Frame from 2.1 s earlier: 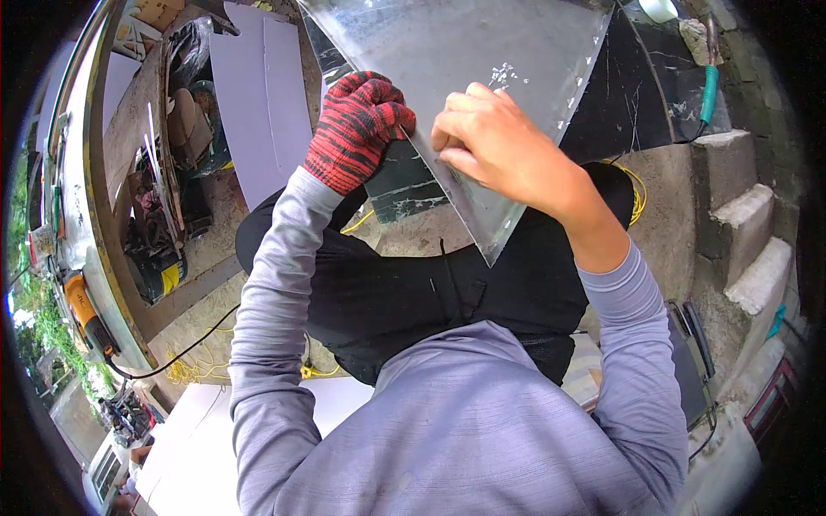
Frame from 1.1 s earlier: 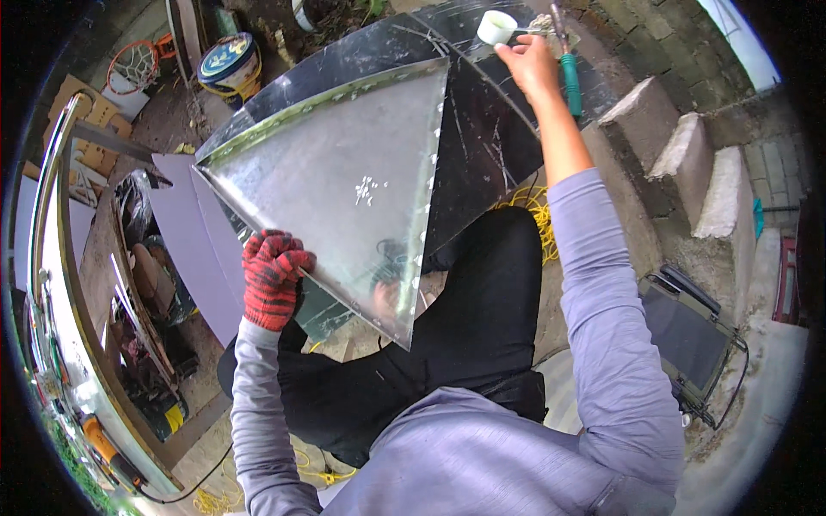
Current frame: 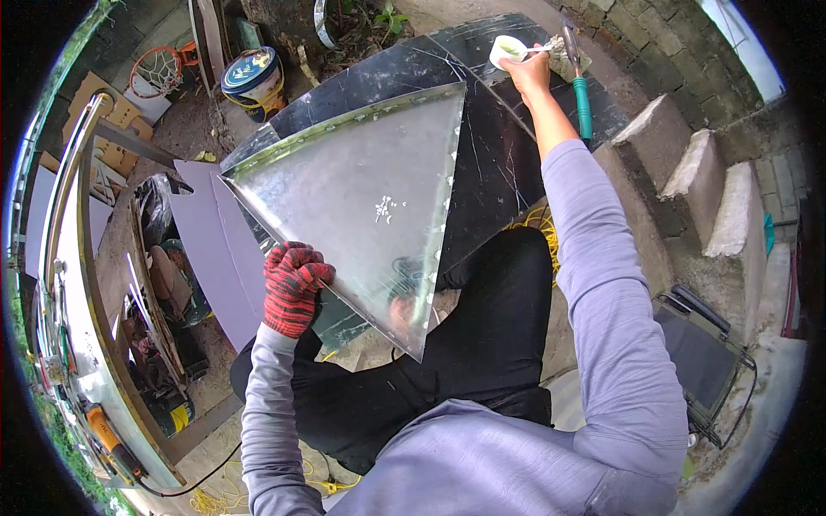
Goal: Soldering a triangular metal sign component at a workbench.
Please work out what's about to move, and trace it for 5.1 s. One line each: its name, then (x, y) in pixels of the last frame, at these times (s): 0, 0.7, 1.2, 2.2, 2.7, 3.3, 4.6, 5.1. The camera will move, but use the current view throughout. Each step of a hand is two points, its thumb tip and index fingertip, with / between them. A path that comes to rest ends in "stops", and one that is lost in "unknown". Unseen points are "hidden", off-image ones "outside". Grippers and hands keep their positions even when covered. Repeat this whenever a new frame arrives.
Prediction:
soldering iron with teal handle: (578, 85) (578, 85) (578, 85) (578, 85) (578, 85) (578, 85) (581, 86) (617, 72)
thin metal flux applicator strip: (532, 50) (524, 60) (547, 51) (364, 272) (370, 269) (365, 274) (534, 64) (534, 64)
small white flux cup: (507, 53) (506, 76) stops
right hand: (498, 59)/(540, 44) (524, 47)/(529, 57) (546, 43)/(547, 47) (372, 260)/(373, 257) (375, 256)/(380, 255) (372, 258)/(370, 254) (569, 60)/(595, 59) (608, 86)/(615, 88)

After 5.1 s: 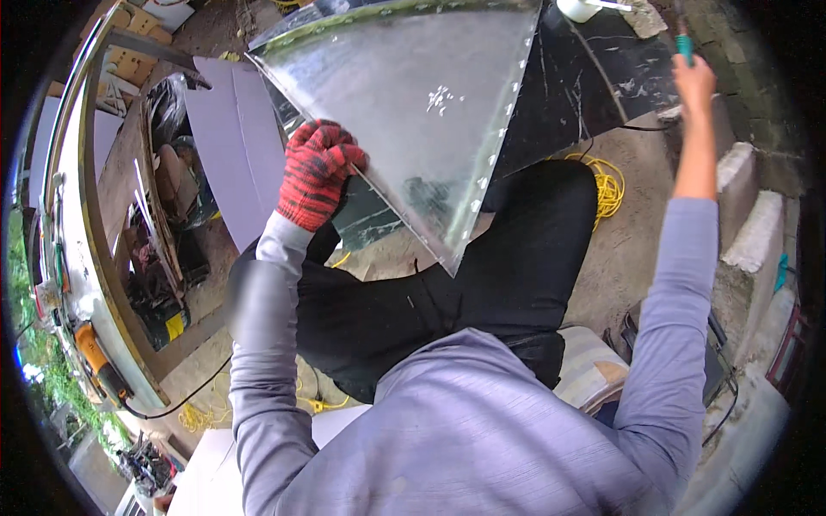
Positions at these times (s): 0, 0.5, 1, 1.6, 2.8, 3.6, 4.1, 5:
triangular metal sign tray: (419, 103) (412, 107) (408, 105) (407, 106) (406, 106) (408, 106) (407, 105) (395, 94)
soldering iron with teal handle: (684, 43) (552, 179) (508, 223) (505, 227) (506, 237) (501, 227) (502, 226) (665, 57)
left hand: (355, 169)/(356, 157) (348, 160)/(346, 153) (351, 168)/(348, 155) (351, 174)/(352, 163) (346, 162)/(342, 158) (347, 161)/(340, 151) (341, 163)/(335, 151) (336, 164)/(327, 163)
right hand: (673, 52)/(678, 57) (615, 229)/(605, 189) (576, 261)/(564, 226) (571, 269)/(561, 230) (573, 280)/(564, 239) (570, 272)/(559, 231) (573, 270)/(558, 225) (695, 112)/(699, 93)

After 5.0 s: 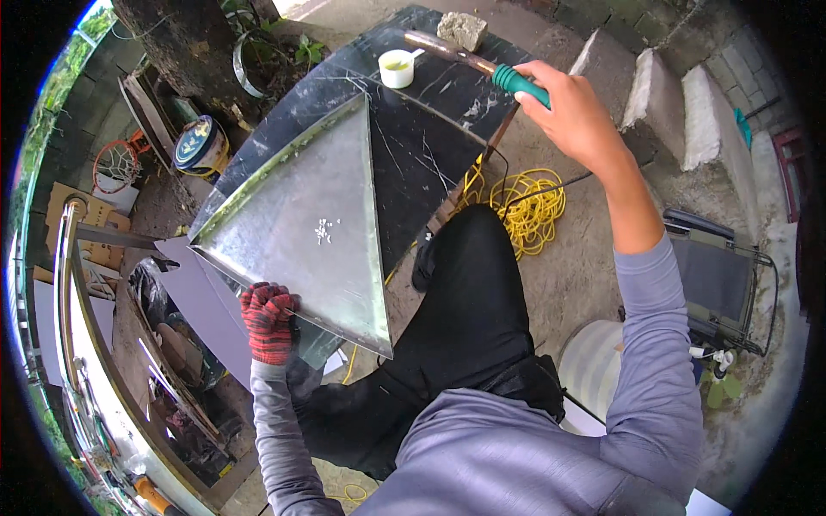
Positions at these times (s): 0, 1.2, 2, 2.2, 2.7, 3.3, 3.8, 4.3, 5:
triangular metal sign tray: (310, 230) (312, 229) (313, 237) (310, 239) (315, 237) (317, 240) (322, 255) (328, 260) (330, 257)
soldering iron with teal handle: (480, 64) (480, 40) (456, 77) stops
left hand: (291, 302)/(284, 304) (289, 302)/(287, 304) (289, 301)/(289, 300) (290, 303)/(288, 301) (290, 307)/(287, 299) (295, 304)/(296, 299) (295, 298)/(296, 292) stops
right hand: (522, 95)/(518, 73) (475, 58)/(492, 50) (368, 443)/(327, 430) (359, 326)/(325, 279) (362, 279)/(348, 219) (401, 302)/(386, 301) (413, 301)/(404, 302) (424, 305)/(413, 307) (425, 305)/(412, 306)

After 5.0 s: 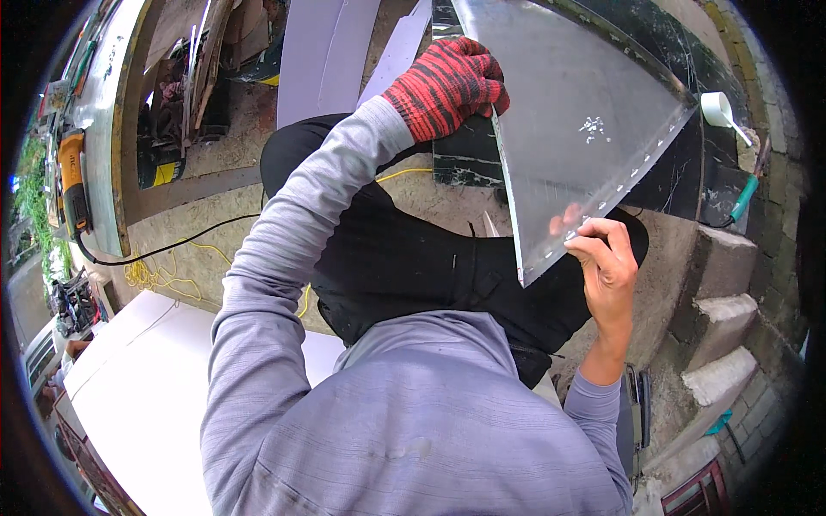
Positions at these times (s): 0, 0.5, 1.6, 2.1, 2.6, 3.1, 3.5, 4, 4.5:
left hand: (483, 103)/(489, 100) (502, 115)/(507, 102) (502, 108)/(500, 107) (494, 109)/(499, 110) (483, 119)/(494, 104) (476, 119)/(488, 109) (472, 119)/(479, 109) stops
right hand: (575, 250)/(575, 241) (577, 248)/(578, 240) (589, 238)/(591, 229) (591, 234)/(593, 226) (621, 165)/(622, 155) (603, 135)/(600, 130) (612, 141)/(608, 133) (597, 134)/(598, 127) (595, 133)/(599, 127)

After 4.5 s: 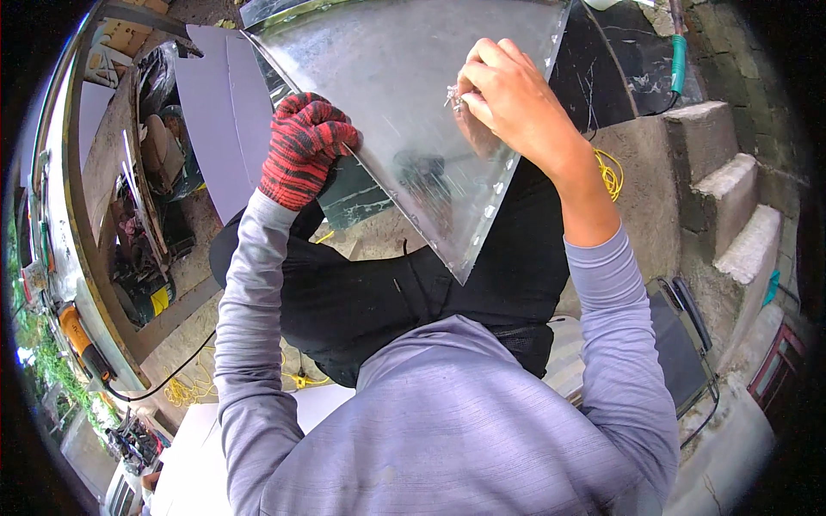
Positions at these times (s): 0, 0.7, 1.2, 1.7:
right hand: (467, 96)/(468, 88) (455, 102)/(461, 96) (378, 153)/(382, 148) (558, 19)/(562, 4)

